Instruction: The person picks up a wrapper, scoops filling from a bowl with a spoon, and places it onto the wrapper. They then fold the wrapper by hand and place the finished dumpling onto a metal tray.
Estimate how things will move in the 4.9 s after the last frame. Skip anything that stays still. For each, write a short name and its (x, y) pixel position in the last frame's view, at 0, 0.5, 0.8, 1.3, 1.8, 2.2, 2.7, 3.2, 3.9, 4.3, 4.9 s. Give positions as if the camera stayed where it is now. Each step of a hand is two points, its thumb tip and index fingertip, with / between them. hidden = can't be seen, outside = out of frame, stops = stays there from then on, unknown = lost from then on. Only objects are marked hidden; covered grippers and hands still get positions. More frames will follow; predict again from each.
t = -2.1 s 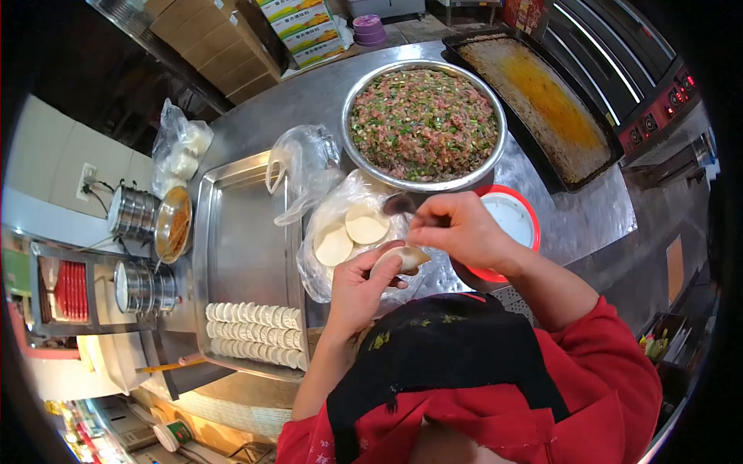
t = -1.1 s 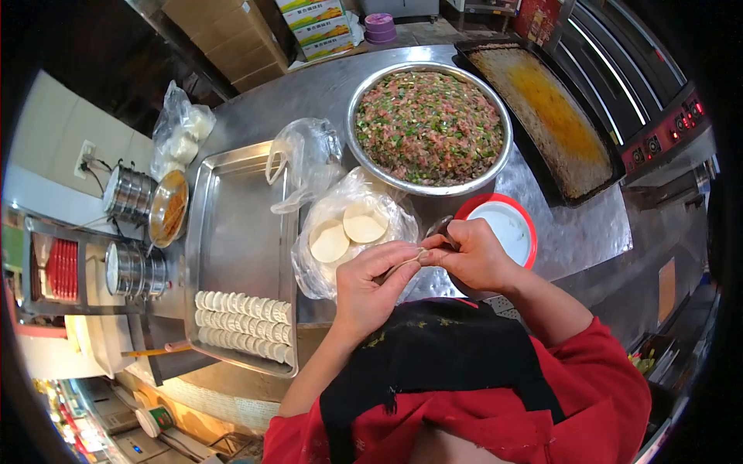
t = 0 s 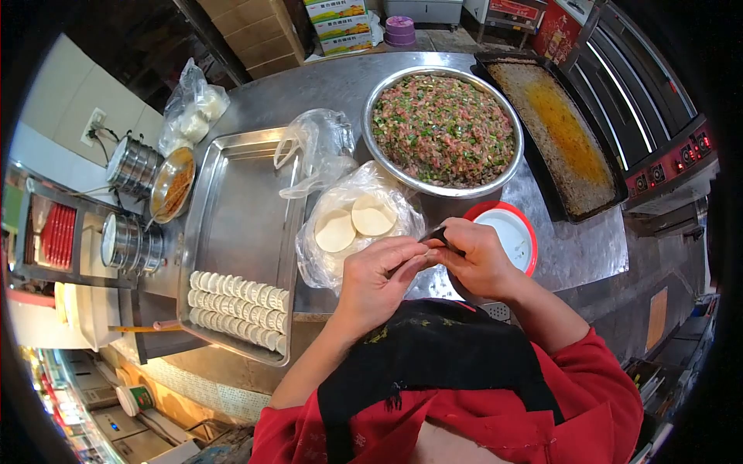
metal spoon: (443, 238) (443, 239) (447, 241) (446, 244) (442, 255) (426, 252) (421, 252) (418, 251) (415, 246) stops
pleated dumpling: (418, 256) (423, 256) (421, 257) (425, 260) (427, 269) (423, 268) (429, 271) (430, 273) (423, 270) (417, 271) (412, 270)
left hand: (425, 262)/(426, 249) (423, 265)/(425, 252) (408, 261)/(412, 245) (415, 265)/(417, 247) (415, 271)/(417, 255) (416, 273)/(421, 257) (416, 273)/(419, 259) (412, 272)/(414, 259) (402, 263)/(406, 249) (395, 261)/(397, 247) (406, 268)/(404, 236)
right hand: (429, 254)/(441, 248) (430, 257)/(441, 250) (433, 255)/(445, 248) (435, 252)/(434, 244) (431, 268)/(433, 255) (426, 268)/(428, 255) (424, 267)/(428, 257) (424, 265)/(427, 257) (425, 260)/(422, 251) (416, 262)/(419, 253) (412, 256)/(411, 243)

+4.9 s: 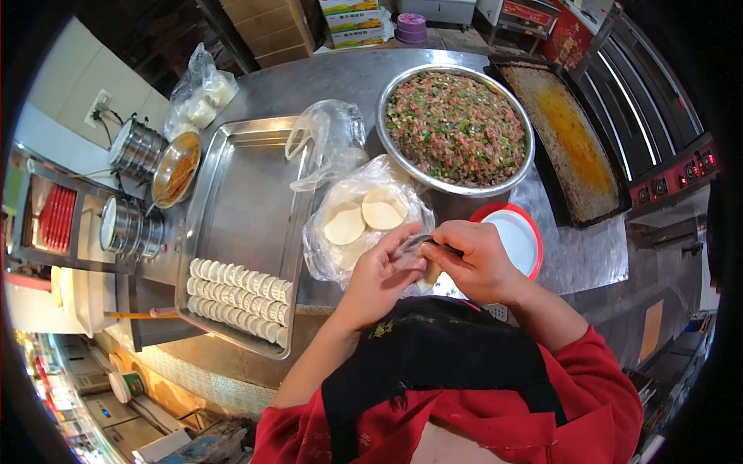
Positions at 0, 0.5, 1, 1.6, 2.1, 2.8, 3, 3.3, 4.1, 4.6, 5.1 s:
metal spoon: (427, 240) (423, 233) (409, 239) (371, 258) (393, 244) (374, 216) (362, 217) (369, 210) (462, 185) (492, 165) (482, 137)
pleated dumpling: (427, 266) (395, 245) (391, 255) (367, 265) (279, 261) (293, 264) stops
round dumpling wrapper: hidden hidden hidden hidden hidden (374, 200) (374, 200) (374, 204) (397, 228) (428, 206) (417, 205)
left hand: (420, 264)/(419, 232) (409, 256)/(400, 223) (407, 265)/(407, 239) (386, 270)/(385, 248) (283, 263)/(276, 253) (292, 270)/(293, 255) (280, 261)/(275, 246) (272, 266)/(271, 255) (387, 212)/(404, 210) (420, 197)/(433, 200) (411, 196)/(424, 199)
right hand: (428, 252)/(427, 239) (418, 248)/(425, 238) (413, 251)/(419, 238) (384, 262)/(381, 259) (391, 256)/(397, 250) (379, 225)/(383, 221) (369, 225)/(375, 219) (376, 219)/(381, 219) (477, 203)/(473, 199) (508, 184)/(508, 178) (495, 154)/(493, 150)

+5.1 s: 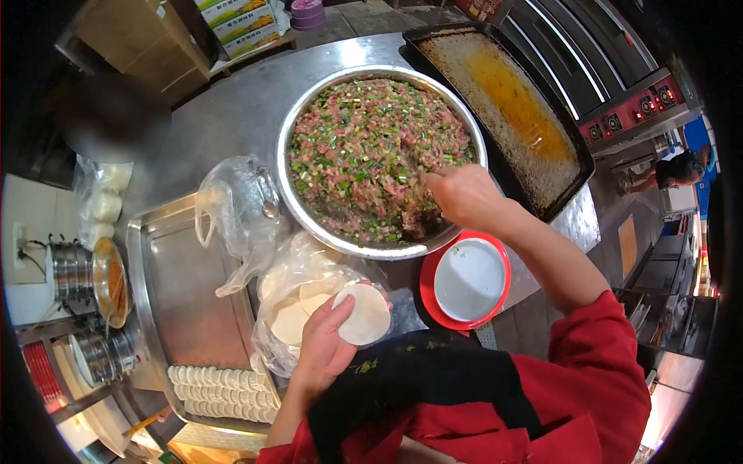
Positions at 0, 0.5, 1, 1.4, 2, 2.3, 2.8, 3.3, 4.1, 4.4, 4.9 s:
metal spoon: (420, 173) (433, 164) (410, 220) (373, 145) (395, 231) (344, 144) (352, 195) (346, 132) (385, 173) (338, 157) (392, 163)
round dumpling wrapper: (361, 314) (347, 335) (361, 335) (348, 340) (354, 338) (339, 337) (328, 337) (328, 339) (337, 339) (325, 342) (338, 342)
left hand: (350, 297)/(367, 285) (334, 318)/(349, 302) (347, 318)/(362, 303) (335, 323)/(352, 309) (342, 319)/(359, 306) (326, 322)/(343, 306) (313, 320)/(332, 306) (316, 324)/(332, 308) (323, 322)/(340, 307) (311, 325)/(328, 309) (323, 326)/(339, 309)
right hand: (441, 194)/(438, 187) (459, 189)/(461, 188) (435, 241)/(436, 237) (406, 160)/(411, 160) (420, 252)/(419, 241) (367, 147)/(374, 149) (383, 204)/(380, 199) (370, 141)/(374, 140) (407, 181)/(411, 184) (357, 152)/(354, 156) (411, 174)/(416, 173)

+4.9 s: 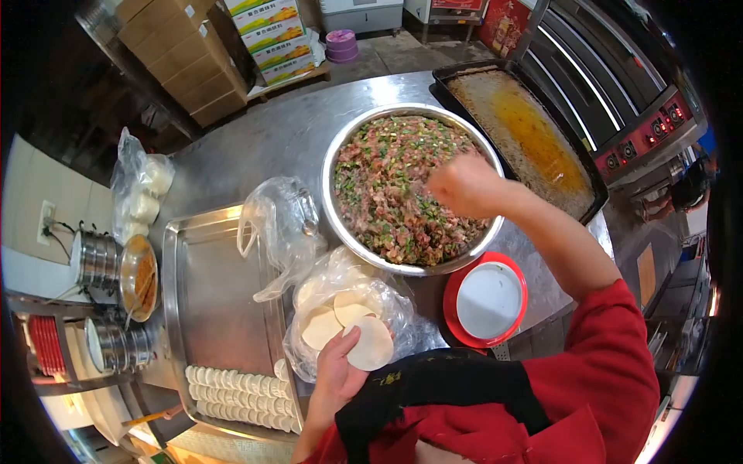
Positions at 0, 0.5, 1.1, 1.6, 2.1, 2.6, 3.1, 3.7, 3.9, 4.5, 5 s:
metal spoon: (424, 189) (428, 219) (483, 189) (462, 246) (488, 206) (473, 242) (449, 212) (445, 182) (434, 229) (424, 176) (436, 204)
round dumpling wrapper: (368, 343) (372, 341) (364, 345) (383, 348) (383, 354) (381, 358) (381, 353) (377, 354) (380, 353) (370, 351) (376, 355)
left hand: (355, 329)/(370, 317) (360, 327)/(375, 315) (350, 332)/(365, 319) (371, 333)/(386, 322) (372, 340)/(386, 326) (372, 347)/(381, 329) (369, 341)/(381, 325) (366, 342)/(377, 326) (369, 341)/(381, 324) (358, 340)/(370, 323) (365, 345)/(376, 326)
right hand: (440, 199)/(444, 199) (444, 223)/(449, 224) (497, 197)/(502, 201) (479, 265)/(481, 260) (500, 215)/(500, 217) (484, 254)/(484, 253) (466, 224)/(469, 223) (454, 186)/(455, 189) (458, 248)/(457, 243) (437, 188)/(438, 189) (453, 210)/(457, 210)

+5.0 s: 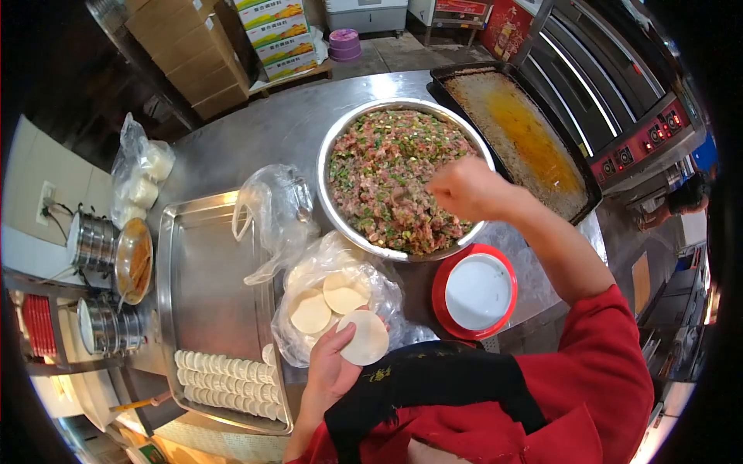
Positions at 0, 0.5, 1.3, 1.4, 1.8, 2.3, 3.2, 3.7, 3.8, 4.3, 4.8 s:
metal spoon: (425, 189) (396, 199) (445, 257) (446, 265) (462, 267) (463, 246) (460, 250) (470, 260) (461, 280) (435, 285) (432, 295)
round dumpling wrapper: (362, 338) (353, 336) (421, 278) (420, 274) (424, 275) (426, 275) (425, 277) (425, 278) (426, 279) (419, 279) (421, 287)
left hand: (352, 325)/(364, 309) (341, 327)/(350, 307) (399, 263)/(420, 254) (396, 259)/(418, 249) (397, 263)/(422, 249) (399, 265)/(420, 251) unknown
right hand: (441, 195)/(445, 196) (421, 202)/(425, 201) (464, 277)/(463, 270) (462, 290)/(457, 275) (478, 289)/(474, 274) (478, 267)/(474, 252) (477, 263)/(473, 250) (482, 285)/(482, 271) (468, 299)/(469, 286) (447, 306)/(447, 291) (447, 319)/(446, 305)

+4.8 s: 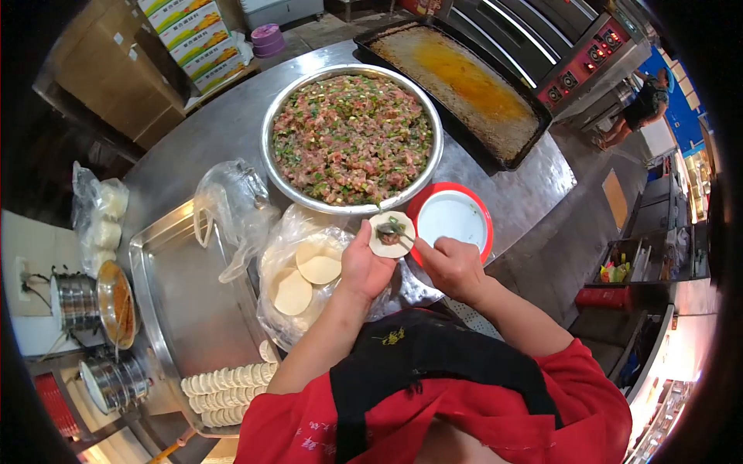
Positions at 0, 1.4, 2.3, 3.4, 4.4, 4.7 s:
metal spoon: (404, 237) (491, 222) (443, 239) (481, 221) (445, 254) (432, 277)
round dumpling wrapper: (391, 234) hidden (413, 272) (423, 266) (436, 251) (437, 251)
right hand: (427, 257)/(420, 242) (511, 234)/(504, 227) (473, 245)/(462, 243) (497, 236)/(496, 235) (455, 275)/(459, 262) (448, 283)/(451, 275)

